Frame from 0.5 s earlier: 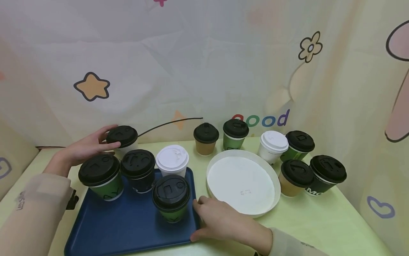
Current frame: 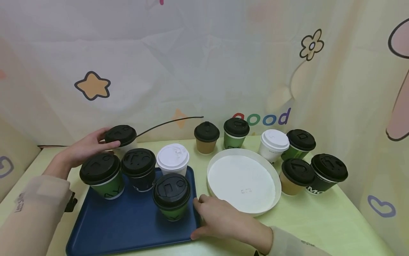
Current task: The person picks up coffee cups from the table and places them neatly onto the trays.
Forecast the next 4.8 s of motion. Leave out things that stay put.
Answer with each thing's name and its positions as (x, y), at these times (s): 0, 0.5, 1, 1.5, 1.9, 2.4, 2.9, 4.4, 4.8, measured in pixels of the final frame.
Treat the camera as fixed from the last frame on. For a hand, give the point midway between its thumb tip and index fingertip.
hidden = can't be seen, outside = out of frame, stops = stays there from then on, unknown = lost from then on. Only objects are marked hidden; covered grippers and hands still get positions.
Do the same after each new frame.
white paper cup with black lid: (123, 139) (102, 140) (65, 155) (50, 182) (49, 202) (66, 217) (99, 216) (135, 202) (135, 202)
left hand: (124, 135) (101, 136) (69, 146) (51, 168) (51, 182) (74, 193) (102, 198) (121, 203) (97, 213)

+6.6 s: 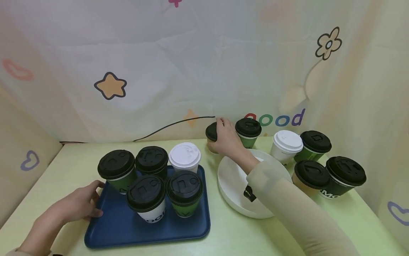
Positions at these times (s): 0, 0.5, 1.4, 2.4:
brown paper cup with black lid: (213, 137) (213, 140) (212, 135) (183, 145)
right hand: (214, 130) (212, 133) (212, 128) (183, 137)

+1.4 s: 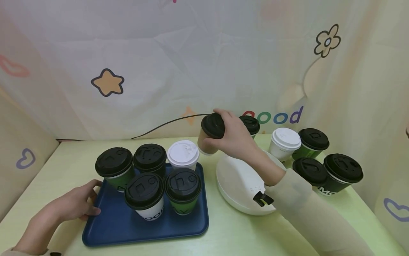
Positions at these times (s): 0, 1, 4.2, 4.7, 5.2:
brown paper cup with black lid: (211, 133) (182, 143) (102, 207) (108, 203) (108, 202)
right hand: (210, 125) (181, 134) (101, 207) (111, 185) (172, 156)

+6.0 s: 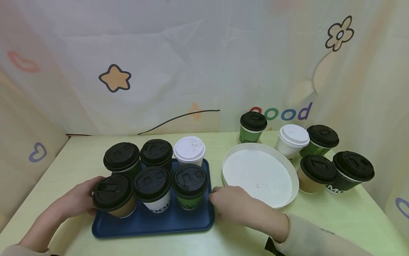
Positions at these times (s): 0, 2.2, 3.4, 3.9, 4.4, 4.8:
blue rectangular tray: (155, 198) (127, 189) stops
white round tray: (260, 176) (260, 176) (255, 178) (241, 180) (234, 181) (235, 182)
left hand: (117, 188) (89, 226) (193, 217) (204, 192) (205, 181) (204, 179)
right hand: (217, 206) (220, 186) (236, 196) (227, 203) (216, 203) (227, 188)

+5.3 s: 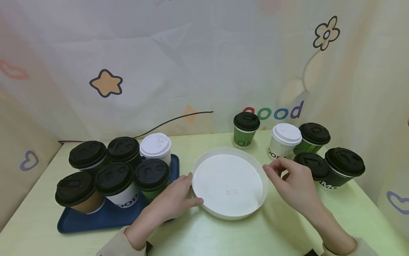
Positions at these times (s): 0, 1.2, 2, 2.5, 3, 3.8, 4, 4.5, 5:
brown paper cup with black lid: (311, 168) (311, 168) (301, 169) (293, 160) (247, 160) (209, 166) (206, 168) stops
right hand: (264, 168) (305, 176) (289, 165) (285, 157) (245, 160) (212, 165) (209, 167) (207, 169) (241, 163)

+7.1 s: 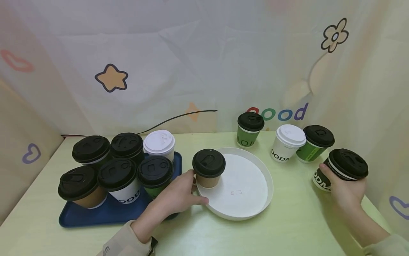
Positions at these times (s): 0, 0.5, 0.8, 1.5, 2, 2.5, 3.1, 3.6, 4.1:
black paper cup with white lettering: (341, 171) (298, 153) (261, 154) (236, 155) (229, 148) (223, 147) stops
right hand: (329, 160) (283, 147) (252, 151) (231, 154) (227, 153) (228, 153) (260, 148) (287, 149) (282, 145)

